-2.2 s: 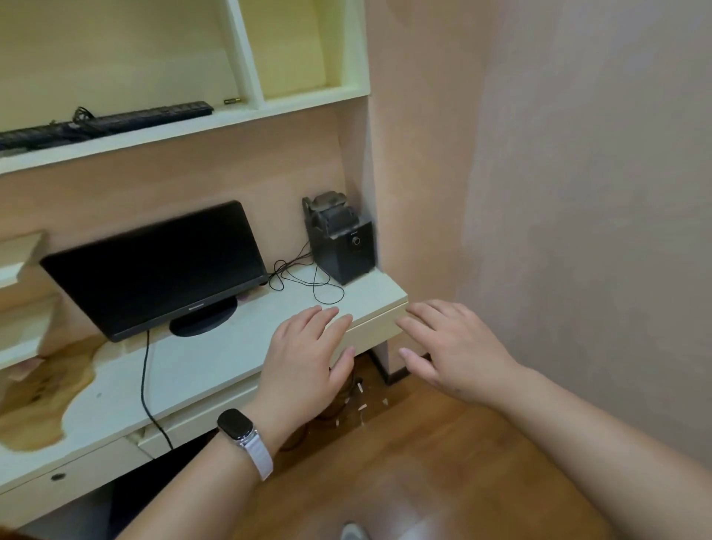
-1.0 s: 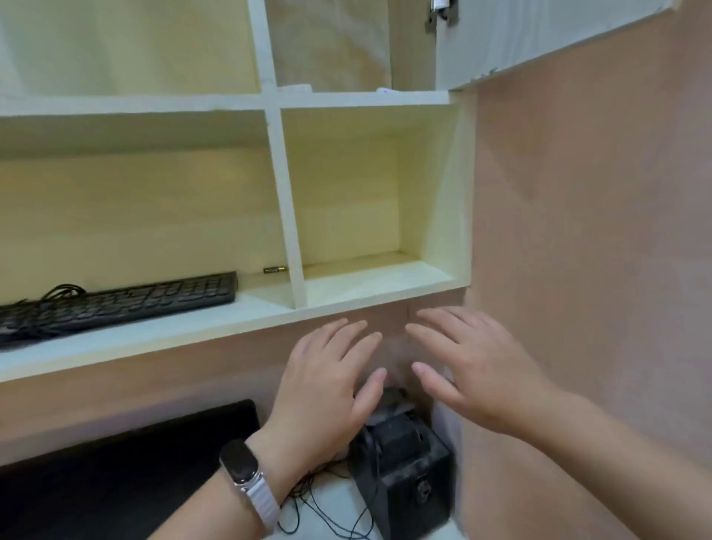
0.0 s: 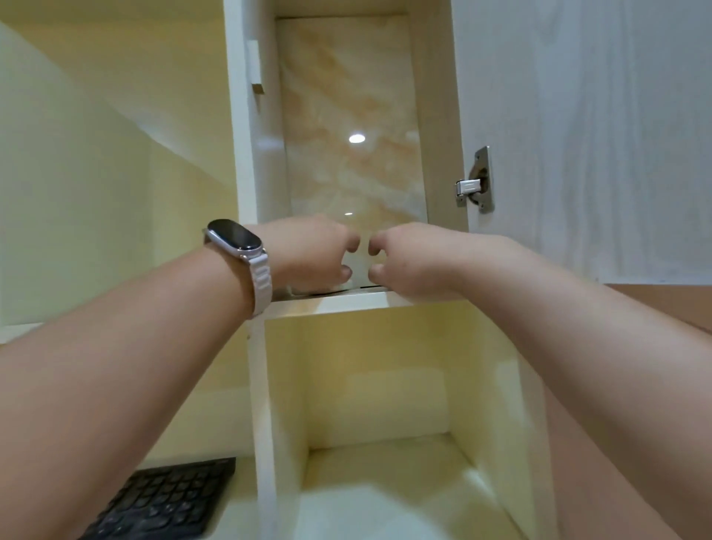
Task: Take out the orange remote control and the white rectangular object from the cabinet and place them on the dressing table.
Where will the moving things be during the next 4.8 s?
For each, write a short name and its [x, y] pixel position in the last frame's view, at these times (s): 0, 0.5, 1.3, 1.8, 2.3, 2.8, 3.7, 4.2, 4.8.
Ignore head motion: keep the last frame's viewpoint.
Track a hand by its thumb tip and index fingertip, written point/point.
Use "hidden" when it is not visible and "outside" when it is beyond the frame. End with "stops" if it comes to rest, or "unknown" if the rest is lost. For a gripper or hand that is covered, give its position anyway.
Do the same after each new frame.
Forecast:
orange-faced remote control: [327, 277] [346, 282] [350, 265] [292, 289] [309, 370] outside hidden hidden hidden
white rectangular power bank: hidden hidden [402, 277] [432, 287] [486, 362] outside hidden hidden hidden
left hand: [350, 266]/[352, 246] [342, 278]/[317, 282] [333, 256]/[323, 267] [287, 319]/[274, 280] [315, 400]/[304, 356] outside unknown
right hand: [370, 267]/[371, 254] [383, 271]/[395, 287] [388, 290]/[386, 274] [470, 330]/[453, 304] [492, 400]/[512, 401] outside unknown

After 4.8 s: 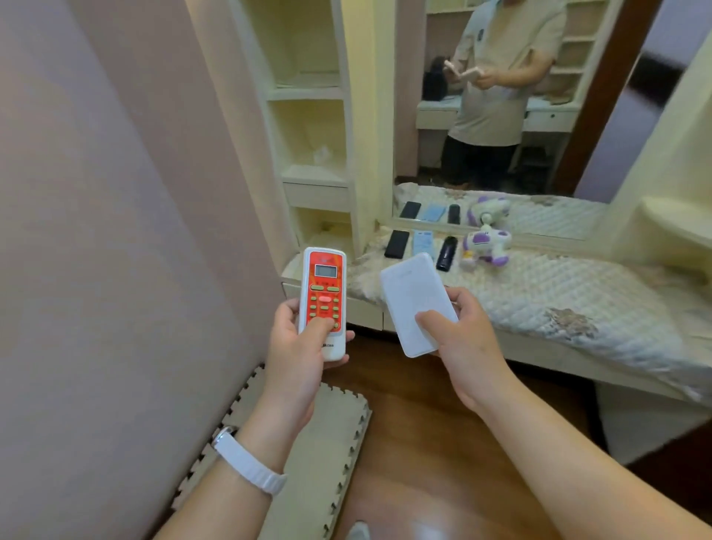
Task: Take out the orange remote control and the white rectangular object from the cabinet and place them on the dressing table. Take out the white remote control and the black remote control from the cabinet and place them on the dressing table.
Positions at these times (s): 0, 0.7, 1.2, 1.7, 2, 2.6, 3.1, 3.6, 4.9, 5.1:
orange-faced remote control: [324, 303] [434, 239] [521, 230] [544, 233] [543, 249] [529, 251] [533, 248] [546, 238] hidden hidden
white rectangular power bank: [417, 303] [503, 248] [598, 242] [612, 243] [591, 247] [556, 255] [554, 257] [559, 237] hidden hidden
left hand: [326, 316]/[316, 296] [435, 242]/[432, 233] [521, 237]/[519, 228] [546, 241]/[541, 234] [546, 257]/[537, 253] [531, 262]/[526, 257] [541, 265]/[528, 258] [549, 254]/[535, 243] outside outside
right hand: [420, 313]/[427, 295] [506, 258]/[515, 248] [598, 250]/[608, 244] [611, 250]/[616, 246] [590, 254]/[597, 251] [558, 265]/[561, 261] [562, 265]/[562, 267] [559, 244]/[548, 249] [371, 516]/[327, 493] outside

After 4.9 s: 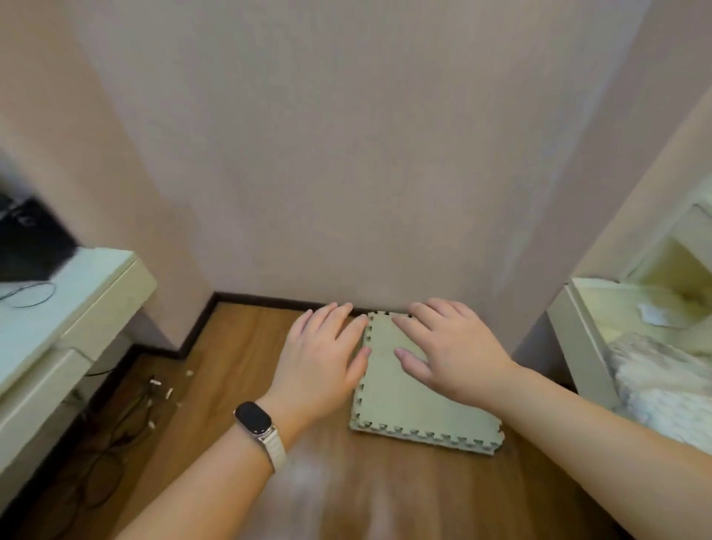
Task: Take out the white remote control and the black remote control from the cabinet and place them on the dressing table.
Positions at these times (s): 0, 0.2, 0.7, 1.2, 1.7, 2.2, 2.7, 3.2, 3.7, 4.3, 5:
left hand: [362, 348]/[358, 321] [298, 338]/[293, 312] [206, 275]/[194, 260] [140, 220]/[122, 208] [3, 184]/outside outside outside outside outside outside outside
right hand: [400, 349]/[403, 321] [333, 332]/[336, 304] [234, 265]/[228, 246] [169, 205]/[158, 191] [35, 171]/[23, 156] outside outside outside outside outside outside

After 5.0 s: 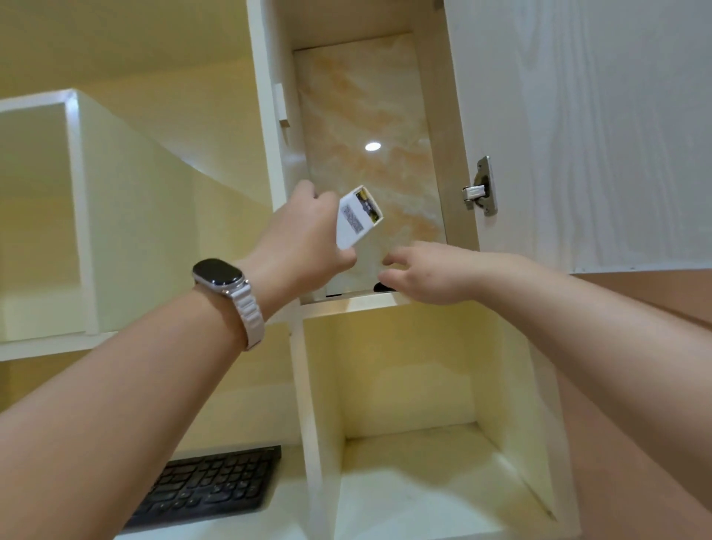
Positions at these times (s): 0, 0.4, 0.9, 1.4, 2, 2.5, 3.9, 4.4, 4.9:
white remote with exposed batteries: [355, 219] [316, 231] [302, 298] [353, 398] outside outside hidden hidden hidden
black remote with colored buttons: [383, 287] [395, 287] [416, 287] [460, 336] outside outside hidden hidden hidden
left hand: [355, 245]/[336, 216] [335, 269]/[301, 204] [333, 321]/[288, 283] [377, 418]/[338, 385] outside outside unknown
right hand: [379, 269]/[382, 261] [365, 285]/[374, 292] [425, 289]/[428, 281] [488, 369]/[482, 358] outside unknown

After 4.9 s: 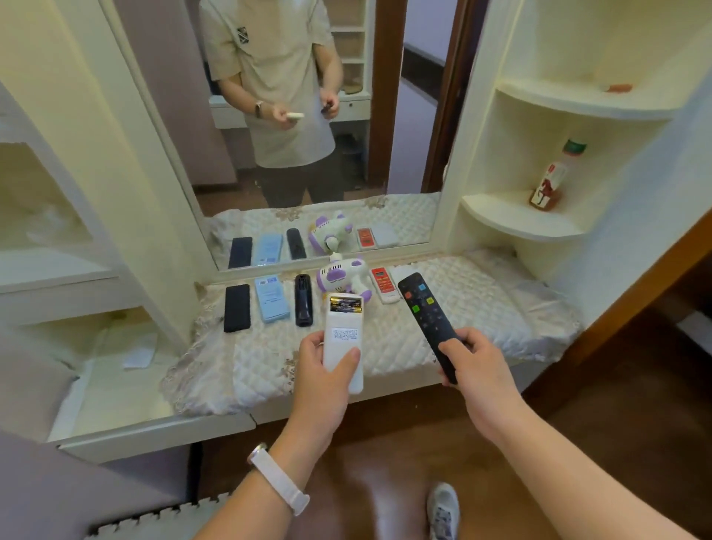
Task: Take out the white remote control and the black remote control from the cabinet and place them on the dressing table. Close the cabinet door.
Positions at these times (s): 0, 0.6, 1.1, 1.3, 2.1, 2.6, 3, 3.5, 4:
white remote with exposed batteries: [344, 340] [432, 269] [443, 275] [440, 275] [432, 274] stops
black remote with colored buttons: [431, 322] [465, 282] [470, 293] [465, 295] [452, 291] [452, 285] [444, 273] stops
left hand: [353, 346]/[332, 329] [441, 268]/[432, 257] [449, 276]/[444, 267] [446, 276]/[438, 268] [441, 276]/[428, 270] [438, 269]/[432, 257] [437, 254]/[423, 249] [426, 293]/[403, 285] [406, 419]/[364, 408]
right hand: [443, 342]/[436, 338] [497, 274]/[492, 275] [494, 279]/[492, 281] [485, 280]/[484, 281] [460, 279]/[457, 279] [464, 270]/[463, 270] [451, 246]/[441, 241] [437, 276]/[419, 271] [412, 384]/[373, 368]

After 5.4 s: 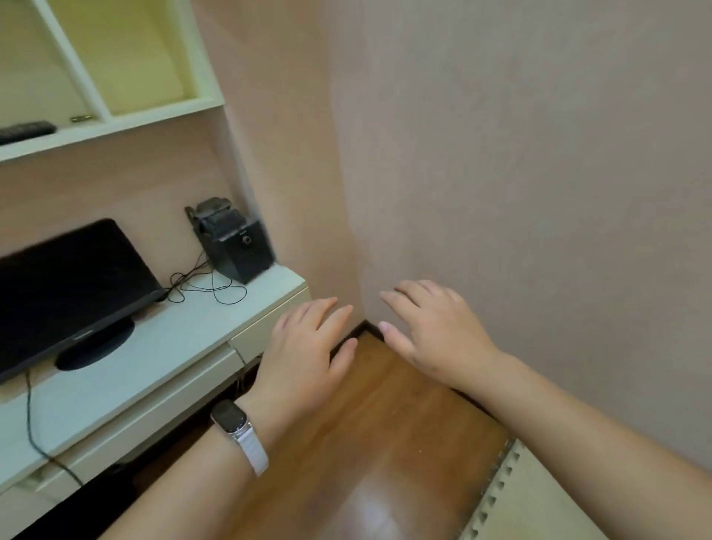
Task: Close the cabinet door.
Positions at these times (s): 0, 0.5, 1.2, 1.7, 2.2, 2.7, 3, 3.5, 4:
left hand: [349, 340]/[344, 310] [289, 277]/[280, 257] [191, 185]/[186, 171] [170, 117]/[162, 102] [145, 47]/[132, 27] [94, 17]/outside [95, 16]/outside [94, 13]/outside [92, 9]/outside
right hand: [386, 323]/[392, 300] [321, 262]/[324, 247] [226, 176]/[234, 167] [205, 106]/[208, 95] [199, 15]/outside outside outside outside outside

